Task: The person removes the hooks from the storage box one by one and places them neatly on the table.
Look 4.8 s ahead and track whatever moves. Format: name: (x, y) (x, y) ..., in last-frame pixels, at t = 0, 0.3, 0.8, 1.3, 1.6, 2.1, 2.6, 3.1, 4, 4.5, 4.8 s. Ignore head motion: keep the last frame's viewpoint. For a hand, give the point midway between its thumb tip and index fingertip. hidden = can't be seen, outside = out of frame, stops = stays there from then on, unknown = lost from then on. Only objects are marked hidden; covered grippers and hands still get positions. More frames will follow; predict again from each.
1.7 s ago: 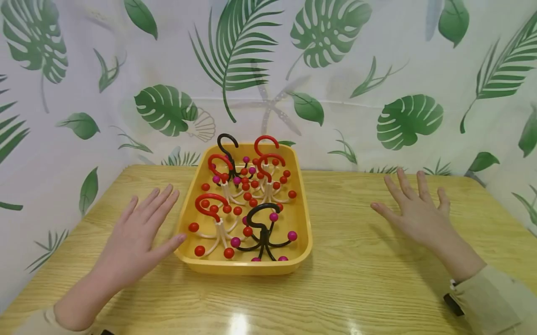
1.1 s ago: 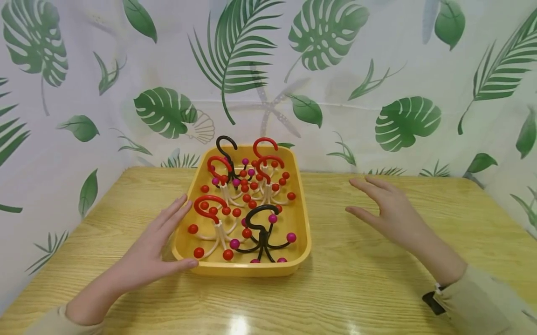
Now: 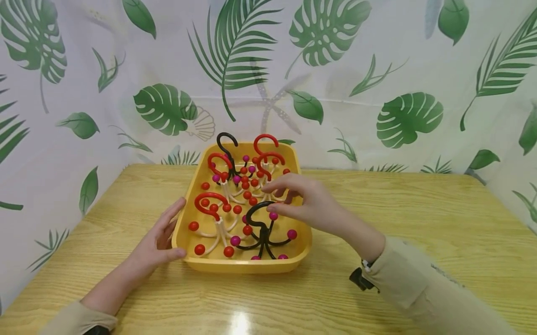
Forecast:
black hook with magenta balls: (264, 234) (264, 233) (264, 231) (270, 211) (286, 191) (324, 172) (329, 170) (323, 171) (319, 172) stops
right hand: (275, 198) (273, 201) (272, 201) (284, 178) (303, 155) (336, 136) (340, 137) (334, 141) (334, 144) (327, 138) (304, 142)

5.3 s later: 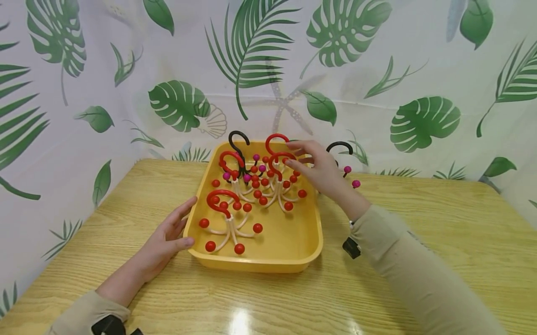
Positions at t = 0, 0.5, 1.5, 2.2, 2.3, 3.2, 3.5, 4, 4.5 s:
red and white hook with red balls: (279, 187) (279, 187) (287, 175) (329, 174) (335, 176) (378, 175) (384, 174) (384, 176) (384, 180)
right hand: (293, 156) (292, 156) (304, 142) (345, 136) (351, 137) (391, 138) (397, 137) (397, 142) (396, 147)

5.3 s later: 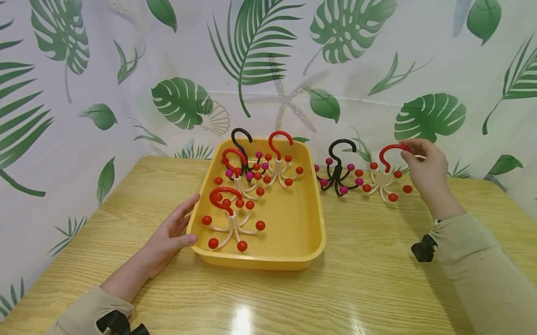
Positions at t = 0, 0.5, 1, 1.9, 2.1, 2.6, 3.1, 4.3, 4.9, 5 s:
red and white hook with red balls: (233, 221) (233, 221) (233, 221) (233, 221) (233, 221) (233, 221) (233, 220) (248, 213) (279, 198) (286, 197)
right hand: (400, 148) (390, 139) (339, 144) (271, 168) (260, 176) (243, 192) (240, 193) (253, 182) (286, 161) (292, 160)

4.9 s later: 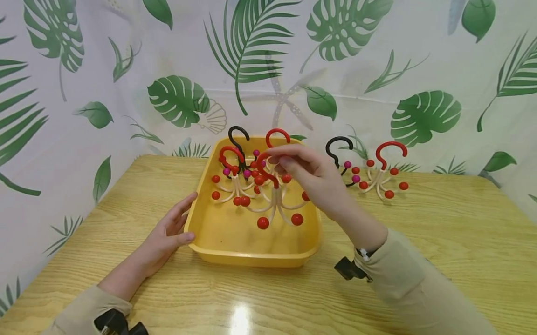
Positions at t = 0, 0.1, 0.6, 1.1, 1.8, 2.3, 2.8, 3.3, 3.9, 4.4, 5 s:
red and white hook with red balls: (276, 195) (283, 194) (312, 189) (333, 185) (351, 187) (349, 192) (354, 194) (346, 198) (341, 201) stops
right hand: (282, 159) (289, 157) (319, 150) (341, 146) (356, 150) (358, 155) (360, 158) (353, 164) (348, 168) stops

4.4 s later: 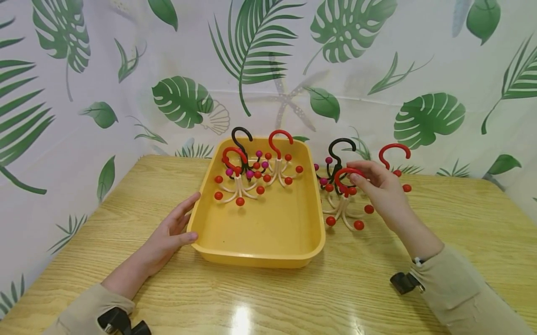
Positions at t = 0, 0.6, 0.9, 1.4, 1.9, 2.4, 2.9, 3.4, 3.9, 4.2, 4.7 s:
right hand: (350, 170) (350, 169) (351, 165) (333, 150) (301, 150) (270, 153) (259, 162) (247, 159) (244, 160) (245, 163) (246, 165)

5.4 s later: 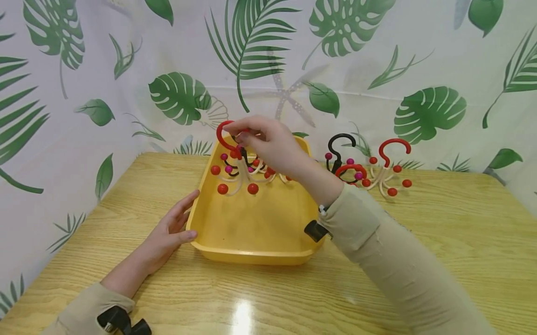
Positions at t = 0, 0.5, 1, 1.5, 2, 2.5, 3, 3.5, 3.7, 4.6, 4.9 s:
red and white hook with red balls: (242, 165) (273, 173) (306, 182) (341, 189) (390, 191) (416, 198) (402, 200) (397, 206) (396, 207) (393, 210) (393, 211)
right hand: (243, 138) (273, 139) (310, 145) (351, 147) (405, 143) (429, 148) (413, 159) (406, 167) (405, 169) (402, 175) (404, 177)

